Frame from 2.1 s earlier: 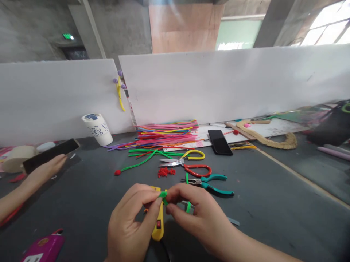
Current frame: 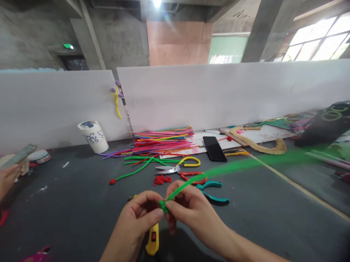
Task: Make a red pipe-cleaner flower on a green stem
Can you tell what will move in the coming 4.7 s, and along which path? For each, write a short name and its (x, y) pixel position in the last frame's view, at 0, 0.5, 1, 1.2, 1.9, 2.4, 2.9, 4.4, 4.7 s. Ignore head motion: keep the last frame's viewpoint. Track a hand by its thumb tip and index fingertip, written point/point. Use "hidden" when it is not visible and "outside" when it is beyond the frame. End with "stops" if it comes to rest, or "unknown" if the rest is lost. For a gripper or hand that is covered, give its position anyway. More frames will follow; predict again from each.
green pipe cleaner: (205, 175) (196, 180) (175, 181) (194, 178) (197, 181) (204, 186) (238, 193) (191, 180) (191, 181)
left hand: (164, 208)/(165, 207) (164, 204)/(160, 207) (165, 206)/(159, 209) (164, 203)/(157, 202) (168, 202)/(162, 208) (168, 201)/(163, 205) (167, 201)/(160, 205) (166, 208)/(164, 211) (165, 211)/(166, 217)

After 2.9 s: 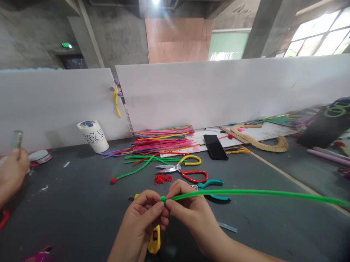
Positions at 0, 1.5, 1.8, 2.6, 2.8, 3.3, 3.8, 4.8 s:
green pipe cleaner: (241, 192) (193, 180) (193, 180) (202, 182) (198, 180) (195, 180) (200, 177) (187, 172)
left hand: (168, 201)/(162, 205) (167, 207)/(166, 211) (166, 211)/(167, 217) (168, 202)/(165, 206) (166, 200)/(165, 205) (167, 208)/(166, 217) (167, 203)/(167, 211) (166, 203)/(163, 203)
right hand: (164, 202)/(171, 206) (164, 203)/(166, 200) (165, 208)/(167, 206) (164, 198)/(169, 201) (162, 196)/(168, 201) (163, 205)/(162, 201) (163, 209)/(170, 207) (164, 205)/(165, 199)

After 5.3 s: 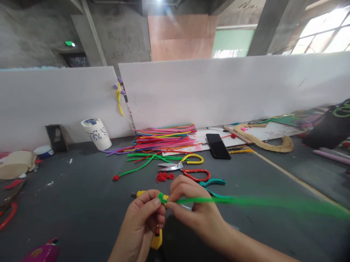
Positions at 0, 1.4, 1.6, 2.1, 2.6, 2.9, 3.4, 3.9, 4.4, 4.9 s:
green pipe cleaner: (230, 200) (231, 200) (209, 185) (177, 188) (178, 209) (172, 209) (169, 207) (169, 201) (167, 201) (165, 196)
left hand: (165, 198)/(163, 202) (168, 195)/(165, 199) (163, 192)/(160, 196) (160, 193)/(158, 197) (155, 189)/(153, 190) (156, 191)/(154, 195) (162, 194)/(158, 201) (158, 191)/(154, 196) (162, 196)/(158, 202) (158, 191)/(155, 195)
right hand: (166, 206)/(172, 212) (168, 201)/(174, 206) (166, 194)/(171, 197) (180, 169)/(177, 167) (175, 177)/(167, 176) (170, 192)/(158, 195) (171, 191)/(159, 193) (172, 187)/(161, 188) stops

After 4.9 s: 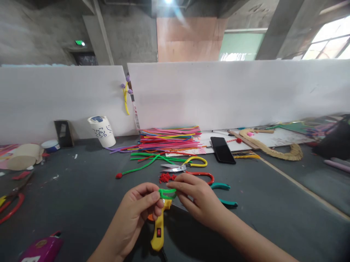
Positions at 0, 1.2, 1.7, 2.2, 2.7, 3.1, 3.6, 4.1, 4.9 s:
green pipe cleaner: (170, 196) (177, 209) (177, 209) (171, 181) (167, 181) (163, 225) (168, 203) (174, 214) (164, 216)
left hand: (163, 191)/(159, 195) (168, 198)/(162, 198) (168, 197)/(162, 197) (167, 199)/(162, 194) (165, 198)/(171, 193) (149, 186)/(155, 183) (163, 199)/(169, 199) (166, 199)/(165, 202) (162, 198)/(165, 200)
right hand: (176, 191)/(165, 189) (177, 193)/(167, 198) (177, 195)/(166, 200) (172, 212)/(162, 209) (170, 210)/(164, 213) outside (171, 207)/(168, 203) (170, 208)/(166, 204) (173, 211)/(167, 221)

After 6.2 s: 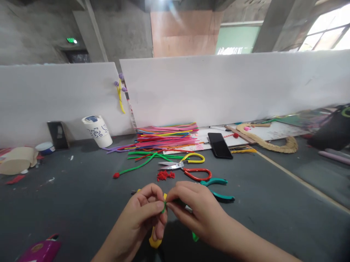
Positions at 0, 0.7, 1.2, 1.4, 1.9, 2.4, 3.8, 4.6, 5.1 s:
green pipe cleaner: (194, 236) (195, 238) (195, 238) (196, 237) (193, 237) (205, 250) (201, 237) (184, 243) (158, 238)
left hand: (168, 201)/(162, 203) (159, 219)/(158, 214) (166, 201)/(165, 191) (167, 200)/(165, 195) (157, 205)/(168, 208) (153, 209)/(158, 225) (159, 203)/(168, 205) (164, 199)/(161, 203) (164, 197)/(167, 205)
right hand: (168, 203)/(169, 211) (167, 207)/(167, 215) (173, 195)/(176, 202) (168, 192)/(172, 202) (169, 202)/(173, 211) (166, 206)/(173, 212) (175, 204)/(170, 211) (162, 208)/(167, 219) (164, 203)/(171, 216)

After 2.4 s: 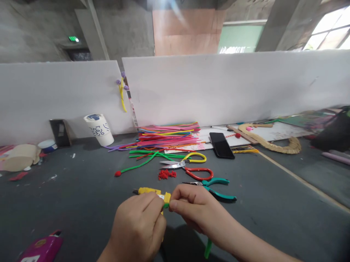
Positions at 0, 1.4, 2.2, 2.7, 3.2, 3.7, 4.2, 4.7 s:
green pipe cleaner: (208, 249) (204, 236) (186, 242) (161, 237) (155, 237) (154, 249) (117, 248) (118, 236)
left hand: (156, 207)/(161, 223) (161, 202)/(170, 204) (167, 198)/(163, 202) (167, 195)/(169, 204) (174, 201)/(172, 213) (171, 203)/(173, 217) (176, 203)/(174, 223) (174, 209)/(170, 238)
right hand: (168, 204)/(175, 210) (178, 203)/(172, 209) (164, 206)/(169, 218) (167, 202)/(173, 214) (180, 197)/(175, 202) (180, 197)/(177, 207) (174, 200)/(179, 204) (172, 217)/(176, 212)

